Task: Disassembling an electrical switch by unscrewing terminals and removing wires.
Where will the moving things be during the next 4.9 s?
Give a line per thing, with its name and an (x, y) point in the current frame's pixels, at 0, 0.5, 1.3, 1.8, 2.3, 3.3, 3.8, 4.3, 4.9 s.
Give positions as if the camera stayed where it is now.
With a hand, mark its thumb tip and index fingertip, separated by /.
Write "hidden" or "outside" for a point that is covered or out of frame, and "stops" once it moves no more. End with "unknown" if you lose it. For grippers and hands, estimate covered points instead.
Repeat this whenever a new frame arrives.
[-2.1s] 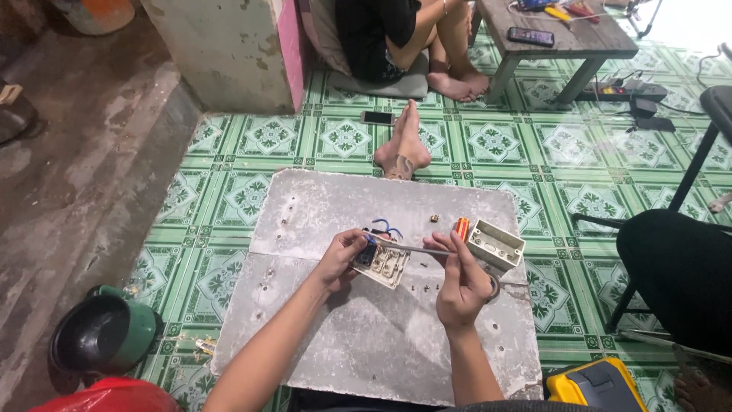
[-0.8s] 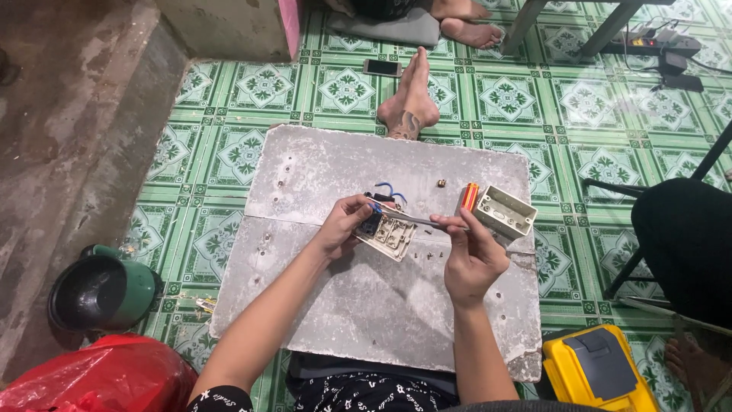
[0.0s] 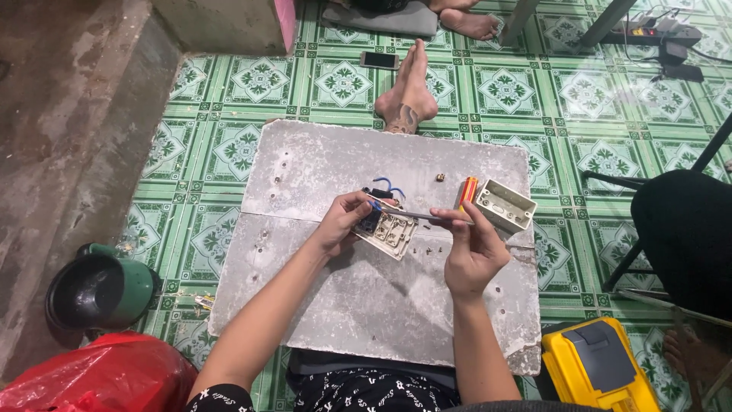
right hand: (460, 220)/(462, 200) (463, 223)/(462, 206) (470, 226)/(465, 203) (453, 223)/(450, 216) (462, 227)/(460, 205) (464, 228)/(465, 205) (465, 222)/(467, 199) (453, 219)/(457, 207) (457, 221)/(459, 203)

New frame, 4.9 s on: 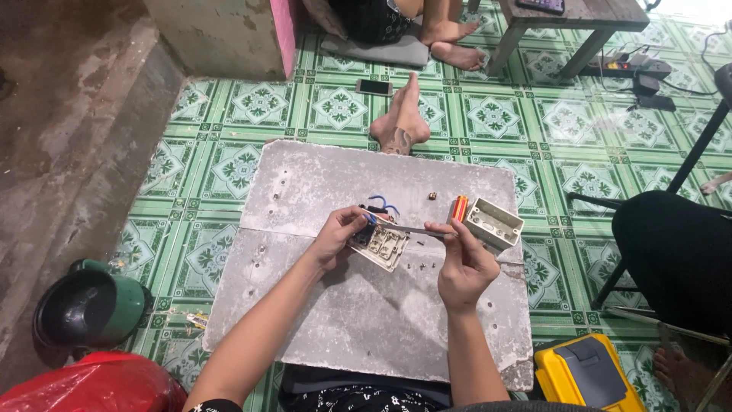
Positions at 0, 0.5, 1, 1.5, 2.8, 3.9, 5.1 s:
cream switch plate with blue wires: (379, 243) (379, 243) (380, 242) (379, 242) (381, 270) (383, 269) (386, 275)
thin silver metal tool: (419, 231) (418, 232) (418, 231) (418, 232) (422, 277) stops
left hand: (371, 215)/(374, 219) (373, 215)/(375, 219) (372, 214)/(375, 218) (372, 213)/(376, 217) (386, 243)/(388, 247) (390, 245)/(390, 244) (395, 256)/(397, 253)
right hand: (451, 234)/(452, 218) (445, 233)/(444, 227) (446, 234)/(444, 224) (447, 234)/(447, 226) (429, 293)/(428, 276) (431, 284)/(425, 281) (423, 288)/(420, 282)

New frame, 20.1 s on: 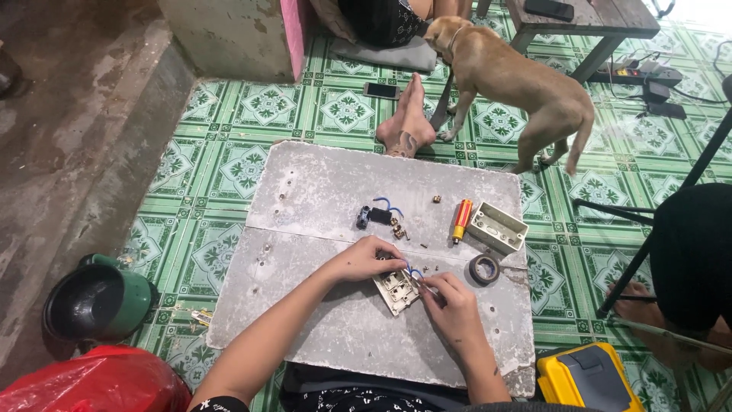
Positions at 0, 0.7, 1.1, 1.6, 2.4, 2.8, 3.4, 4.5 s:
cream switch plate with blue wires: (396, 286) (395, 287) (396, 287) (396, 287) (395, 286) (397, 276) (381, 239) (372, 237)
thin silver metal tool: (426, 287) (425, 288) (425, 287) (426, 287) (425, 289) (429, 280) (448, 272) (411, 286)
left hand: (406, 265)/(409, 266) (407, 265)/(409, 266) (408, 265)/(410, 267) (407, 264)/(410, 266) (406, 264)/(409, 264) (401, 254)/(407, 254) (371, 212)/(383, 218) (359, 206)/(373, 217)
right hand: (420, 291)/(419, 279) (421, 293)/(421, 280) (419, 294)/(419, 281) (420, 293)/(420, 282) (420, 293)/(420, 283) (425, 290)/(424, 283) (452, 284)/(443, 281) (420, 296)/(417, 293)

